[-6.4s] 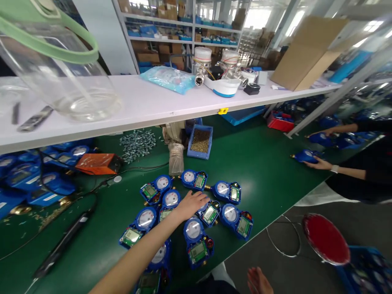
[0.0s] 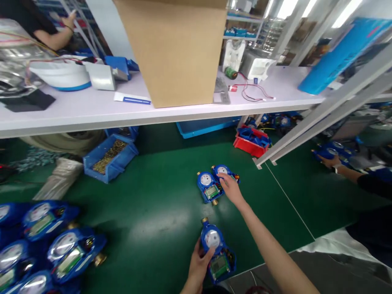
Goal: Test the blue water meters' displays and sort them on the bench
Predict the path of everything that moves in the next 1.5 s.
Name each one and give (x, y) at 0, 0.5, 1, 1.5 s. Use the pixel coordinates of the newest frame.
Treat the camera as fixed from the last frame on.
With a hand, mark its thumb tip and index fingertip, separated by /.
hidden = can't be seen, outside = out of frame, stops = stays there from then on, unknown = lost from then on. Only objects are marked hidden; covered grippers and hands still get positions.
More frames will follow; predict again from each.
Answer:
blue water meter: (216, 252) (145, 229) (132, 214) (126, 211)
blue water meter: (209, 186) (208, 187) (176, 197) (155, 198)
left hand: (212, 244)/(203, 235) (139, 226)/(138, 223) (126, 208)/(124, 205) (121, 203)/(121, 201)
right hand: (221, 180)/(218, 177) (200, 181)/(208, 179) (167, 189)/(173, 189) (156, 186)/(161, 187)

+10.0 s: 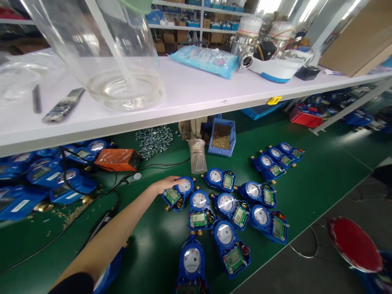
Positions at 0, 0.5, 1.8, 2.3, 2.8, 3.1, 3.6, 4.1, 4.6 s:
blue water meter: (111, 268) (111, 268) (111, 268) (84, 281) (107, 273) outside (115, 289) (117, 285) (119, 285)
blue water meter: (191, 266) (191, 266) (168, 238) stops
left hand: (185, 180)/(186, 181) (164, 180)/(164, 179) (165, 227)/(164, 215) (125, 284)/(125, 264) outside outside outside (45, 279)/(50, 264) (53, 276)/(63, 261)

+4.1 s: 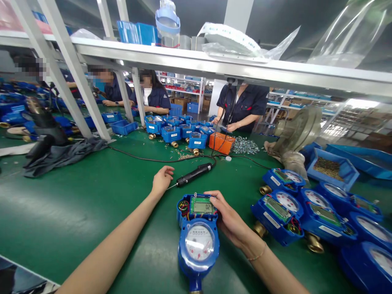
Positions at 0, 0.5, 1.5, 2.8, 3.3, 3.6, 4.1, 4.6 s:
blue water meter: (198, 230) (199, 224) (200, 224) (199, 224) (199, 224) (199, 225) (199, 234) (197, 244)
left hand: (168, 177)/(174, 170) (172, 179)/(179, 175) (172, 179)/(179, 175) (172, 179)/(179, 176) (172, 179)/(179, 176) (172, 179)/(179, 175) (153, 202)/(156, 193) (187, 240)/(196, 227)
right hand: (212, 196)/(206, 195) (213, 196)/(205, 195) (212, 194)/(206, 194) (212, 195)/(205, 195) (212, 194)/(205, 195) (214, 194)/(205, 194) (207, 216)/(199, 207) (198, 216)/(188, 214)

